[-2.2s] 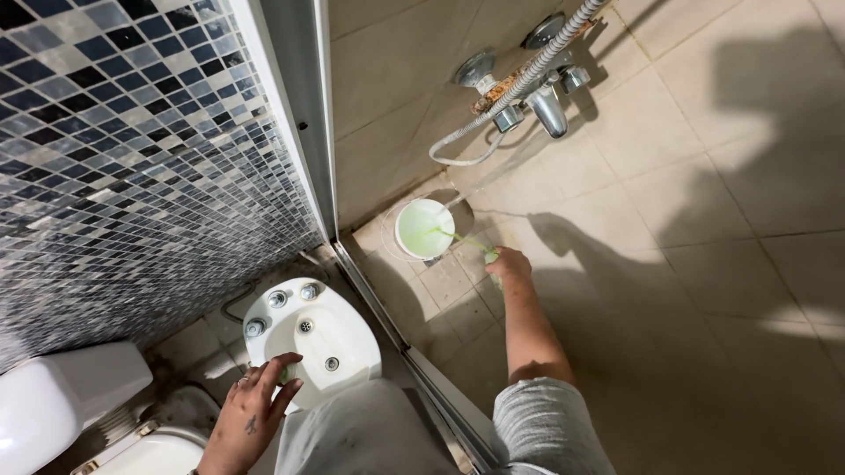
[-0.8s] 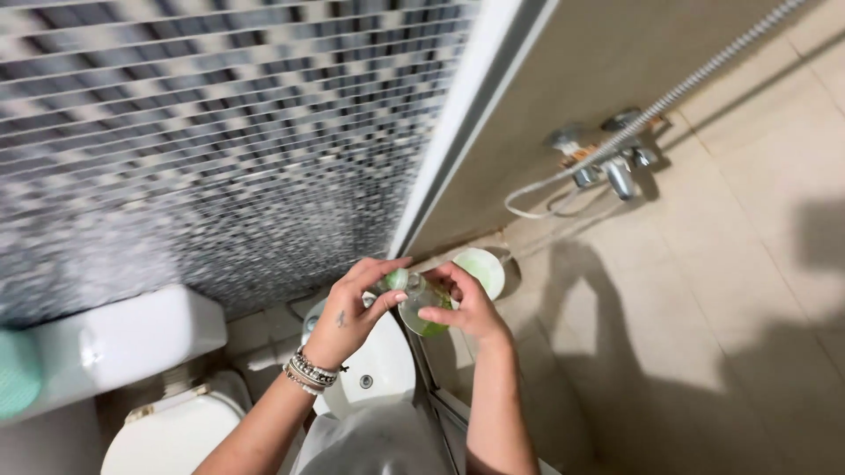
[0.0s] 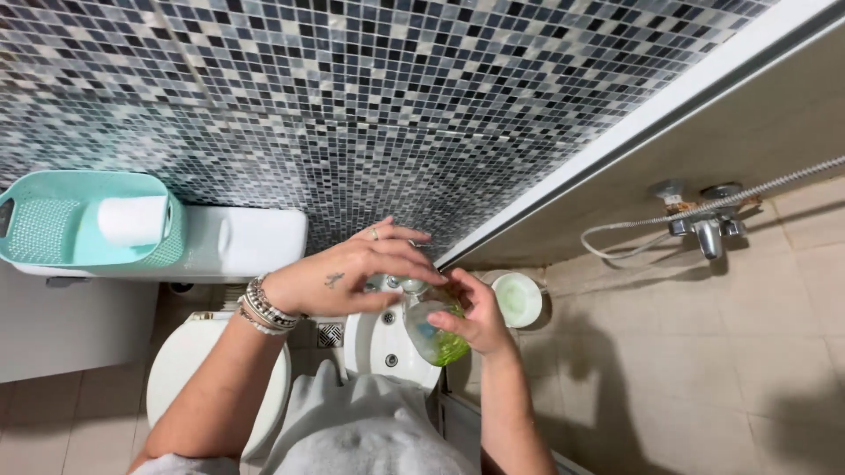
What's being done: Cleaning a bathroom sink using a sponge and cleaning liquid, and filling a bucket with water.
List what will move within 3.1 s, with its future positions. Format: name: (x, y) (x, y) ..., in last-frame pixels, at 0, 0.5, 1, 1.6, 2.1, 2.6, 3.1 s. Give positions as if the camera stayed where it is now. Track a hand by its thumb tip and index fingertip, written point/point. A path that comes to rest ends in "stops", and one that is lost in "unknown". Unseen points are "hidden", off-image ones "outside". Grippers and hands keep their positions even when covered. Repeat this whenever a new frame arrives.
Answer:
clear bottle of green detergent: (437, 330) (405, 306) (371, 316) (344, 297) (323, 304) (330, 282) (259, 220)
light green flip-top bottle cap: (412, 284) (390, 252) (361, 284) (300, 268) (280, 286) (310, 253) (239, 215)
left hand: (416, 301)/(437, 284) (396, 269)/(393, 233) (363, 303)/(392, 223) (301, 279)/(311, 281) (304, 279)/(285, 253) (316, 264)/(302, 220) (270, 226)/(249, 206)
right hand: (427, 320)/(438, 285) (400, 299)/(420, 263) (372, 313)/(384, 268) (329, 302)/(337, 267) (317, 319)/(325, 290) (322, 290)/(330, 260) (375, 284)/(377, 263)

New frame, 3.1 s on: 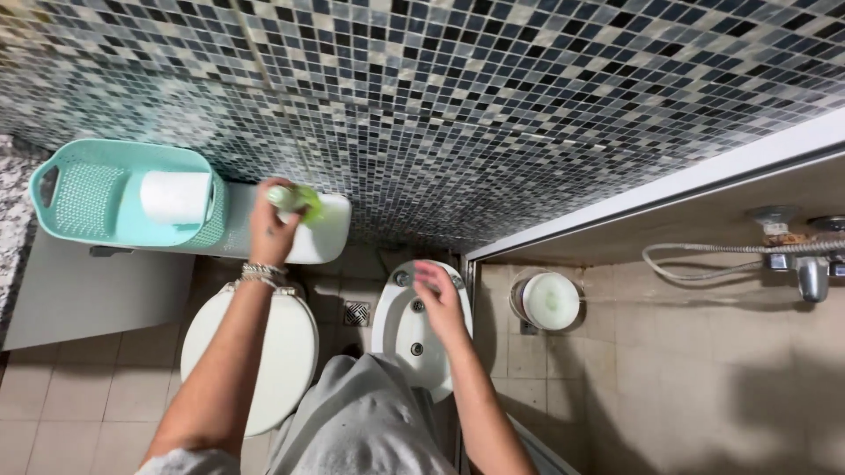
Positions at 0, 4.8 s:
right hand: (415, 283)/(419, 260) (538, 320)/(538, 323)

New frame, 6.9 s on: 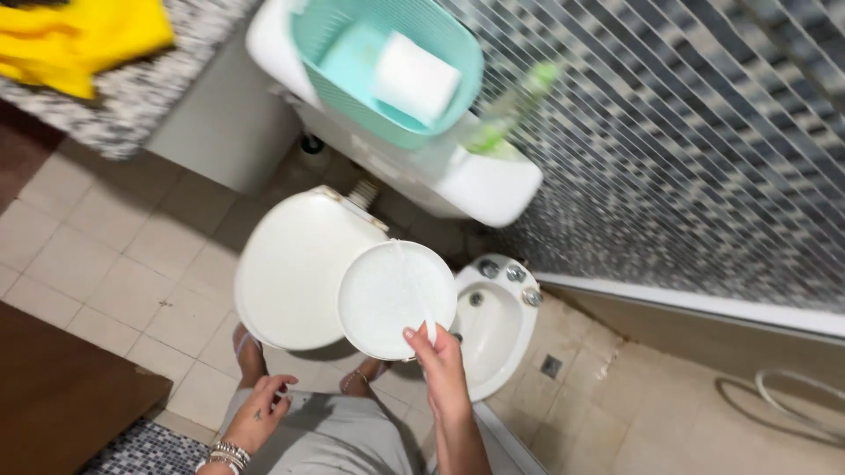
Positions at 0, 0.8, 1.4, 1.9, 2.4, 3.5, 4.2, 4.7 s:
white plastic bucket: (397, 300) (318, 252) (298, 243) stops
yellow cleaning cloth: (82, 37) (78, 25) (245, 256) (308, 250) (314, 262) (293, 267) (310, 247) (337, 245)
left hand: (288, 397)/(296, 382) (100, 99)/(76, 38) (245, 232)/(266, 239) (200, 294)/(213, 289) (203, 298)/(212, 291) (275, 255)/(278, 237) (260, 262)/(260, 250) (212, 205)/(211, 191)
right hand: (408, 333)/(426, 352) (362, 288)/(342, 302) (246, 282)/(277, 254) (323, 274)/(307, 260) (324, 256)/(310, 259) (324, 252)/(323, 252) (308, 218)/(311, 218) (336, 224)/(323, 242)

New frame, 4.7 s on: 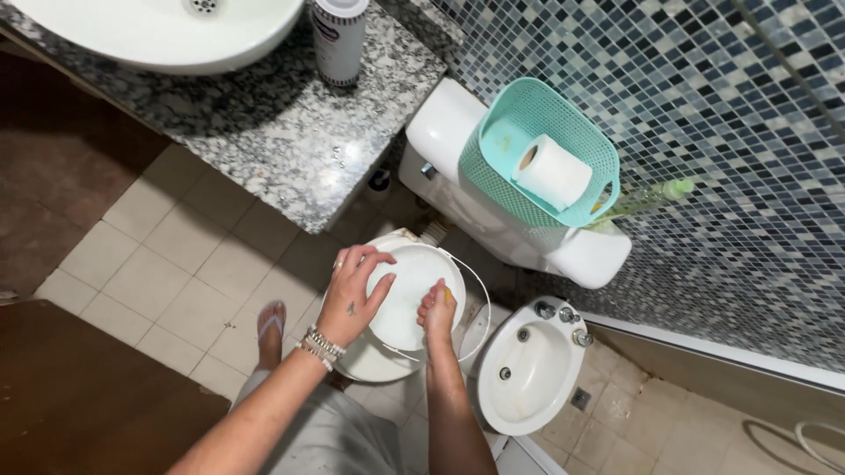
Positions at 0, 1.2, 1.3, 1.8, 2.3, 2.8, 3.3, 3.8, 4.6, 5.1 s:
yellow cleaning cloth: (446, 298) (401, 281) (408, 286) (433, 301) (422, 205) (308, 137) stops
white pump dispenser bottle: (339, 40) (341, 29) (341, 37) (302, 145) (195, 193) (105, 220) (90, 297) (64, 283) (142, 258) (246, 235)
beige sliding cabinet door: hidden hidden hidden hidden hidden hidden (185, 159) (129, 126) (78, 112) (78, 112)
left hand: (391, 278)/(391, 266) (372, 83)/(341, 26) (370, 95)/(343, 35) (323, 204)/(330, 132) (229, 241)/(231, 176) (148, 251)/(118, 198) (134, 305)/(90, 278) (110, 283)/(65, 260) (165, 269)/(131, 242) (222, 269)/(205, 232)
right hand: (445, 279)/(433, 295) (392, 294)/(413, 271) (424, 295)/(417, 276) (449, 290)/(442, 292) (409, 204)/(437, 202) (211, 213)/(218, 212) (309, 201)/(338, 211) (276, 176)/(304, 168) (242, 182)/(250, 162) (230, 247)/(253, 217)

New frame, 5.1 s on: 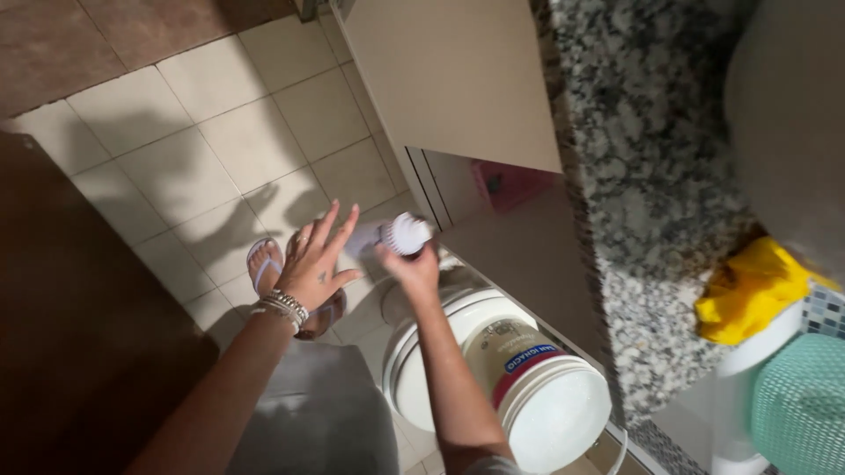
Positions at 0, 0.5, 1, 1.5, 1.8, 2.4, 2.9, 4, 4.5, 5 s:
yellow cleaning cloth: (750, 292) (750, 292) (750, 292) (750, 292) (750, 292) (750, 292) (750, 292) hidden (785, 231) (688, 276)
white pump dispenser bottle: (400, 237) (462, 168) (471, 180) hidden hidden hidden hidden hidden hidden hidden
beige sliding cabinet door: (456, 77) (456, 77) (456, 77) (449, 40) (427, 41) hidden hidden hidden hidden hidden
left hand: (355, 271)/(357, 214) (284, 284)/(280, 268) (295, 300)/(295, 281) (285, 321)/(288, 303) (297, 324)/(301, 306) (267, 266)/(275, 252) (297, 244)/(309, 228) (328, 237)/(343, 224) (369, 249)/(361, 239) (383, 260)/(385, 243)
right hand: (375, 244)/(413, 214) (479, 154)/(498, 156) (459, 172)/(499, 167) (478, 160)/(481, 169) (472, 162)/(477, 149) (510, 159)/(514, 146) (497, 253)/(491, 237) (737, 316)/(744, 280) (781, 254)/(787, 221) (691, 311)/(674, 284)

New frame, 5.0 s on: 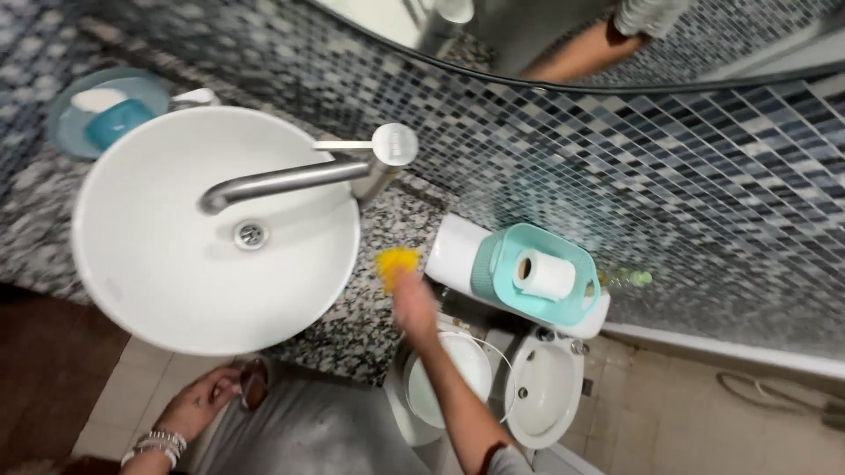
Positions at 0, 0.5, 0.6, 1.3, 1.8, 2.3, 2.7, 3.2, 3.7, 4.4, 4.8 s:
yellow cleaning cloth: (396, 265) (300, 349) (261, 367) (163, 279) (309, 176) (195, 287) (281, 238) (143, 180) (288, 164) (195, 138) (203, 168)
left hand: (235, 390)/(239, 377) (152, 366)/(159, 352) (124, 344)/(135, 330) (138, 177)/(141, 134) (139, 181)/(145, 140) (140, 173)/(146, 134) (134, 176)/(139, 135) (120, 156)/(145, 136) (134, 171)/(145, 133) (139, 174)/(149, 136) (134, 159)/(146, 133)
right hand: (391, 291)/(384, 280) (311, 372)/(297, 369) (280, 375)/(272, 372) (173, 305)/(165, 277) (322, 211)/(319, 198) (211, 315)/(193, 296) (285, 215)/(299, 213) (145, 195)/(142, 194) (278, 162)/(278, 165) (206, 134)/(202, 147) (206, 186)/(209, 162)

